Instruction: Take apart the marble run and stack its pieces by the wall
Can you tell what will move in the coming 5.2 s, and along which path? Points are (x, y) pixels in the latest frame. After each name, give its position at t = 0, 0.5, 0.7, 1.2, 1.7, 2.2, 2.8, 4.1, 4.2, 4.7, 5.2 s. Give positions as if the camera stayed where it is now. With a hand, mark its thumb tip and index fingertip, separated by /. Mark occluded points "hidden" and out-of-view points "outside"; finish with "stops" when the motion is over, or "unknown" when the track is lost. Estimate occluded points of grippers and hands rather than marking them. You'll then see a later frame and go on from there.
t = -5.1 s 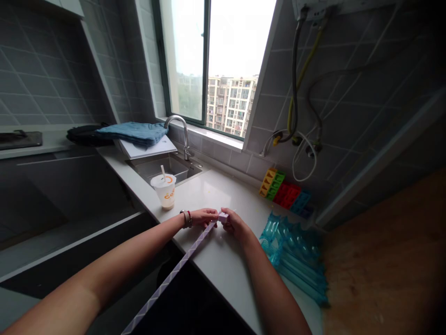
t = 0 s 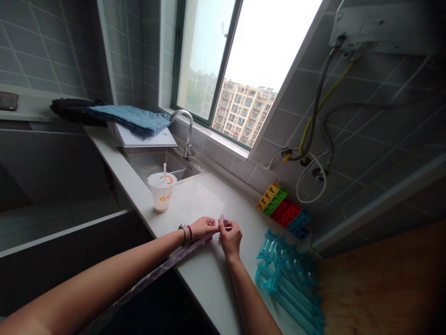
long lilac striped strip: (169, 263) (167, 265) (167, 266) (168, 266) (175, 273) (173, 275) (174, 263) (193, 254) (192, 253) (191, 249) (185, 249)
left hand: (224, 227)/(214, 231) (222, 227)/(216, 233) (220, 228)/(216, 233) (222, 229)/(219, 232) (223, 231)/(216, 230) (217, 233)/(220, 231) (221, 228)/(216, 235) (223, 227)/(215, 229) (223, 229)/(216, 229) (220, 226)/(214, 229) (216, 222)/(216, 232)

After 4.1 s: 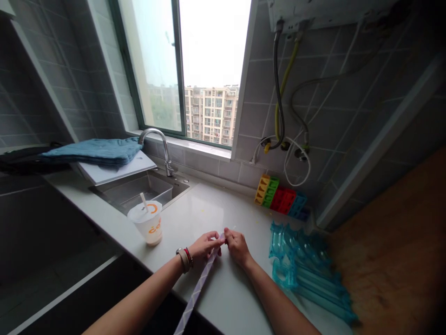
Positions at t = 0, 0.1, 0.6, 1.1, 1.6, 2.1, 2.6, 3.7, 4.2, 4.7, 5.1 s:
long lilac striped strip: (201, 281) (201, 280) (198, 276) (191, 278) (183, 283) (182, 286) (184, 286) (202, 266) (204, 237) (203, 225) (208, 212)
left hand: (226, 240)/(219, 244) (226, 241)/(219, 244) (223, 240)/(218, 244) (216, 237)/(220, 247) (217, 240)/(221, 252) (218, 241)/(222, 253) (217, 238)/(222, 251) (183, 297)/(182, 290) (196, 251)/(192, 250) (207, 218)/(203, 215) (206, 214)/(202, 211)
right hand: (225, 230)/(227, 246) (225, 229)/(229, 246) (228, 225)/(229, 241) (223, 232)/(223, 234) (221, 239)/(223, 245) (221, 236)/(225, 249) (232, 227)/(229, 246) (238, 221)/(235, 234) (244, 221)/(234, 231) (237, 222)/(230, 232) (236, 222)/(229, 233)

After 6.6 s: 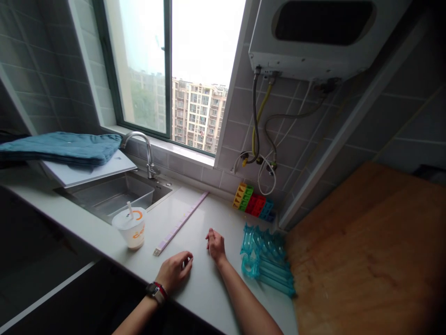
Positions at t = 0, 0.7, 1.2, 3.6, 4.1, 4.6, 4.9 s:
right hand: (212, 229)/(206, 239) (211, 247)/(207, 259) (249, 287)/(236, 295) unknown

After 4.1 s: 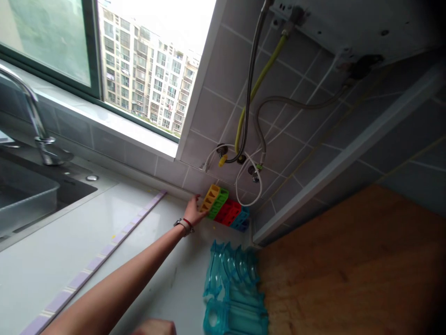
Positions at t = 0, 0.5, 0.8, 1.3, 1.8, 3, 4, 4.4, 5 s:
left hand: (208, 212)/(201, 198) (188, 241)/(189, 239) (185, 236)/(186, 237) (185, 236)/(185, 237) (186, 238)/(186, 239) stops

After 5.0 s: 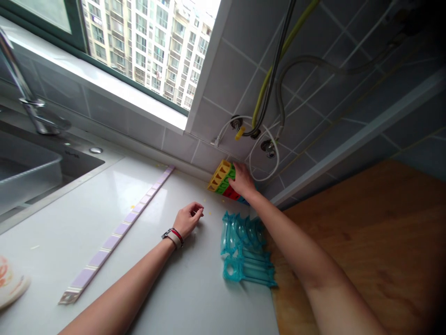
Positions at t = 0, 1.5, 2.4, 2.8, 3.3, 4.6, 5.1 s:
short yellow block column: (224, 168) (226, 171) (211, 220) (190, 266) (195, 270) (202, 232) (200, 235)
left hand: (203, 209)/(203, 210) (203, 209)/(203, 210) (201, 208)/(200, 206) (203, 209)/(202, 209) (203, 209)/(201, 204) (202, 215)/(206, 221) (205, 217)/(206, 222)
right hand: (230, 178)/(232, 163) (230, 176)/(226, 166) (215, 217)/(211, 213) (196, 268)/(189, 269) (198, 270)/(191, 272) (208, 249)/(207, 234) (200, 259)/(201, 239)

